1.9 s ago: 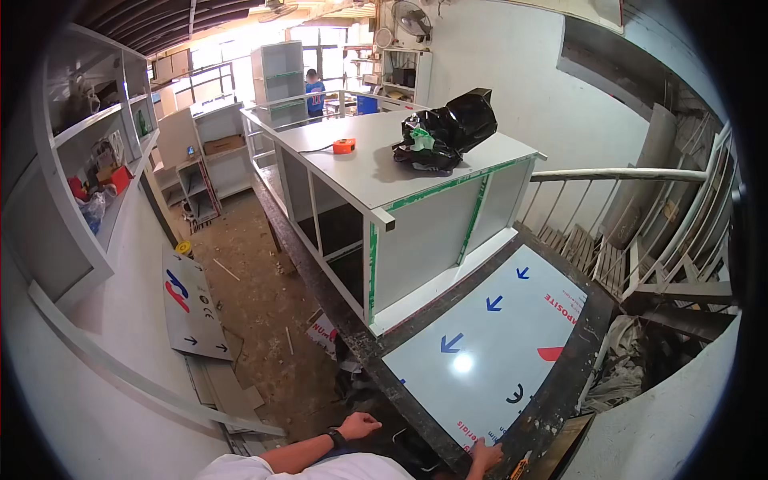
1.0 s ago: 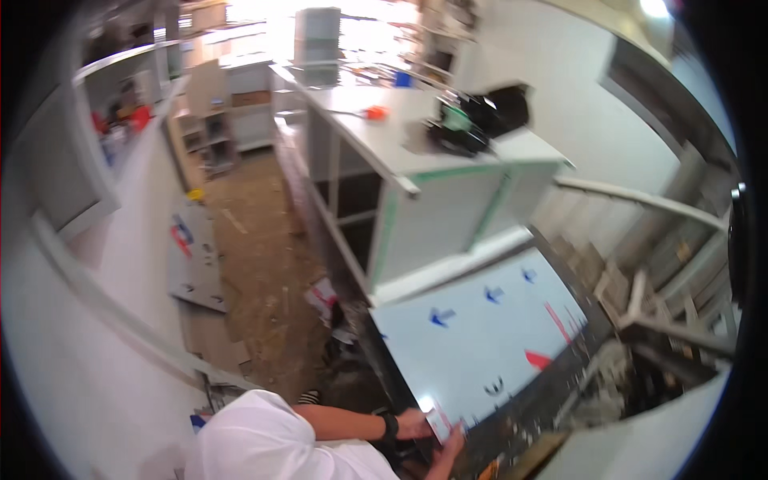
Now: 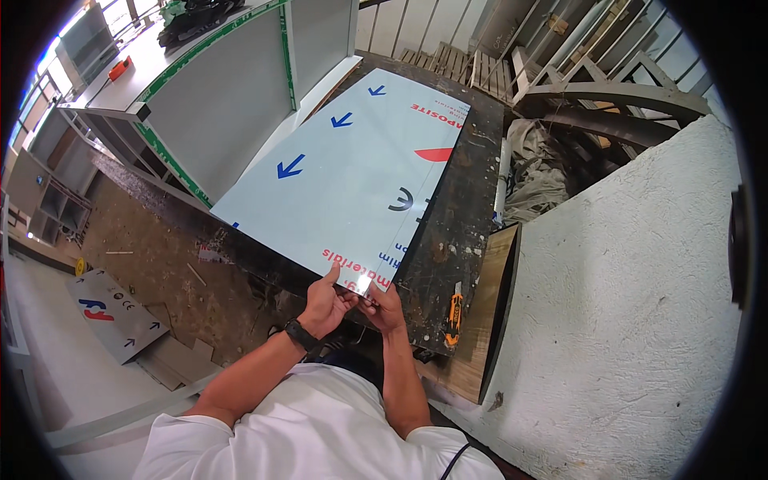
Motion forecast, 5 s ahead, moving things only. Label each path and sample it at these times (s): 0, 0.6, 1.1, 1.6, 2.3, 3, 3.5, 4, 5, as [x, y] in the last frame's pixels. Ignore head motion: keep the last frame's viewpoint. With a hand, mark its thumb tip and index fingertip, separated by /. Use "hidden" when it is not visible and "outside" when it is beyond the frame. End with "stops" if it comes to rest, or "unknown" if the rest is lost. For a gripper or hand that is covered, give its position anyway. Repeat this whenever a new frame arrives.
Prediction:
light-blue composite panel with printed arrows: [356, 170] [362, 177] [360, 175] [354, 187] [337, 196] [314, 210] [306, 218] [307, 218] [311, 204]
left hand: [336, 264]/[349, 271] [335, 277]/[347, 285] [330, 280]/[348, 282] [320, 299]/[334, 303] [286, 324]/[305, 321] [235, 358]/[255, 348] [210, 367]/[229, 359] [205, 379]/[222, 370] [202, 408]/[210, 405]
right hand: [370, 283]/[365, 281] [402, 242]/[390, 243] [414, 224]/[398, 222] [417, 207]/[406, 215] [426, 159]/[416, 169] [417, 148]/[409, 162] [417, 128]/[406, 142] [435, 128]/[423, 141] [446, 116]/[433, 107]

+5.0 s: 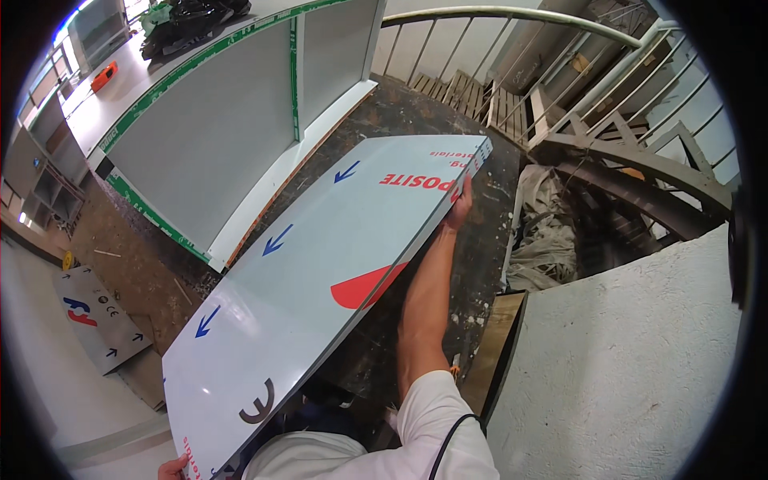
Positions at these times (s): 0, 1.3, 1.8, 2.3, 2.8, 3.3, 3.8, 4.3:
light-blue composite panel with printed arrows: [306, 278] [319, 259] [352, 243] [351, 246] [351, 244] [341, 253] stops
left hand: [188, 457]/[196, 456] [282, 379]/[298, 382] [338, 365]/[349, 372] [340, 366]/[348, 374] [342, 366]/[348, 375] [326, 371]/[336, 379] [322, 378]/[331, 386] [315, 386]/[325, 394]
right hand: [467, 177]/[453, 165] [434, 298]/[398, 304] [375, 366]/[378, 357] [373, 365]/[374, 362] [376, 366]/[382, 365] [419, 314]/[408, 318] [398, 298]/[404, 304] [413, 289]/[413, 297]

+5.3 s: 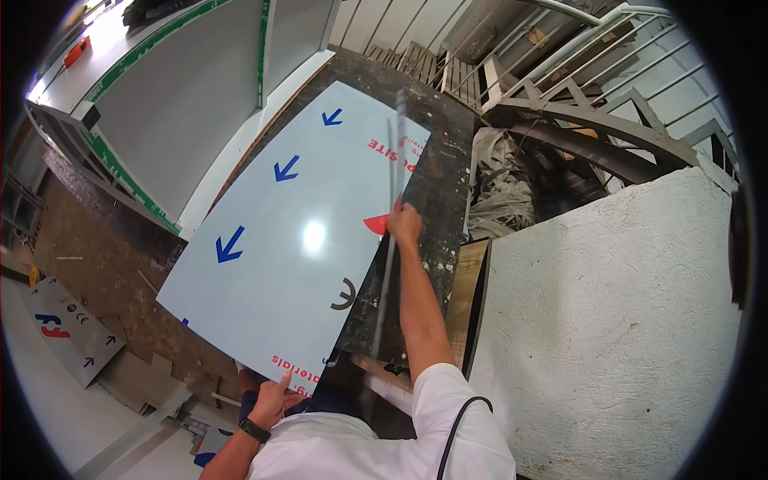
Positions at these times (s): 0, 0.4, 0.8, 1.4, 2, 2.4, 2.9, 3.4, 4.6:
light-blue composite panel with printed arrows: [298, 230] [294, 231] [297, 240] [293, 240] [297, 231] [302, 228] [305, 228] [312, 215] [313, 216]
long narrow panel strip: [395, 226] [442, 231] [444, 247] stops
left hand: [287, 378]/[296, 387] [294, 374]/[303, 385] [297, 369]/[304, 377] [215, 392]/[213, 399] [169, 308]/[175, 313] [188, 291]/[189, 289] [189, 292]/[190, 289] [199, 289]/[196, 289] [186, 375]/[189, 380]
right hand: [394, 213]/[399, 215] [449, 191]/[462, 198] [412, 287]/[423, 279] [352, 316]/[357, 309] [328, 359]/[339, 354] [323, 372]/[331, 376] [318, 372]/[316, 377] [337, 357]/[335, 365] [420, 320]/[434, 316]

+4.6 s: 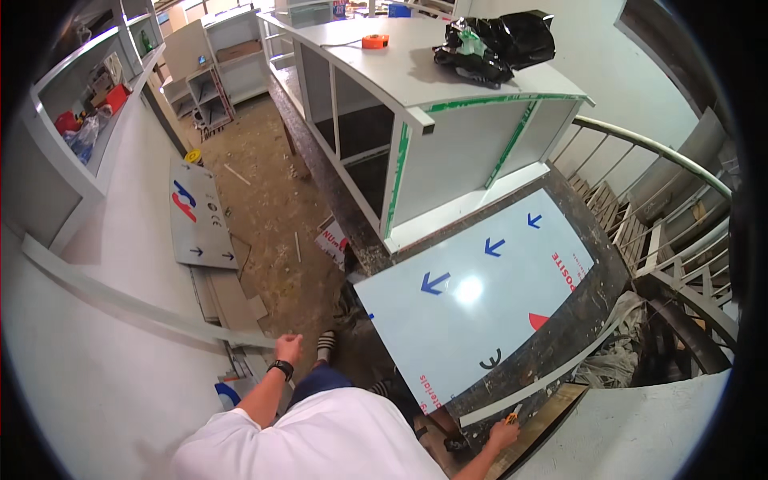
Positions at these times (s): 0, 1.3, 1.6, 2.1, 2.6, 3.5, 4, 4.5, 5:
orange tape measure: [374, 41] [309, 89] [361, 319] [370, 367] [387, 369] [375, 369] [381, 374] [381, 373] [326, 384]
left hand: [299, 333]/[296, 338] [304, 87]/[325, 61] [357, 329]/[374, 311] [368, 377]/[378, 359] [390, 368]/[397, 365] [381, 373]/[385, 369] [383, 380]/[389, 370] [380, 378]/[387, 370] [323, 382]/[325, 381]
right hand: [502, 422]/[513, 425] [482, 358]/[491, 356] [383, 311]/[381, 310] [380, 358]/[381, 365] [402, 361]/[397, 367] [393, 367]/[390, 373] [399, 375]/[398, 377] [403, 371]/[399, 373] [583, 358]/[577, 350]

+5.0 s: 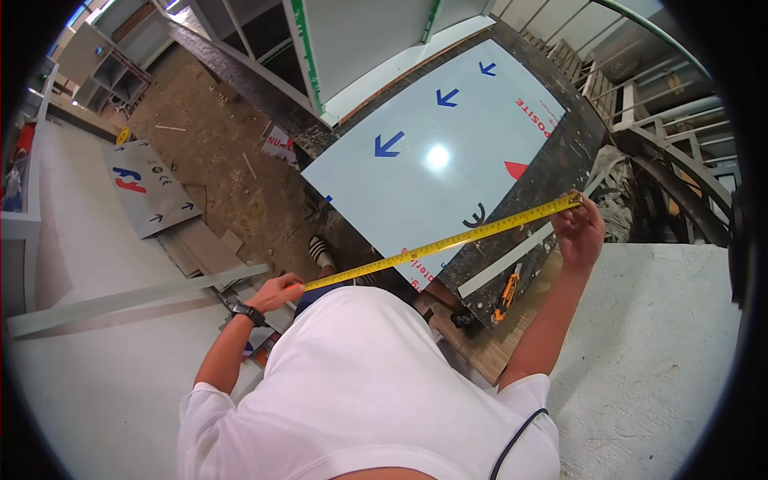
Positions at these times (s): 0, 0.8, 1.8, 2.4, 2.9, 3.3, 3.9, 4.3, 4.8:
orange tape measure: [292, 289] [337, 269] [369, 283] [377, 296] [377, 297] [380, 300] [384, 304] stops
orange and black utility knife: [508, 294] [508, 294] [508, 294] [508, 294] [508, 294] [508, 294] [509, 294] [517, 286] [449, 281]
left hand: [299, 288]/[303, 286] [340, 263]/[340, 266] [380, 274]/[375, 281] [391, 280]/[389, 288] [391, 284]/[390, 290] unknown
right hand: [581, 199]/[571, 189] [378, 241]/[376, 247] [504, 220]/[503, 220] [468, 330]/[467, 330] [490, 312]/[489, 313] [516, 286]/[517, 289] [504, 283]/[515, 284] [520, 268]/[515, 266] [445, 284]/[448, 278]

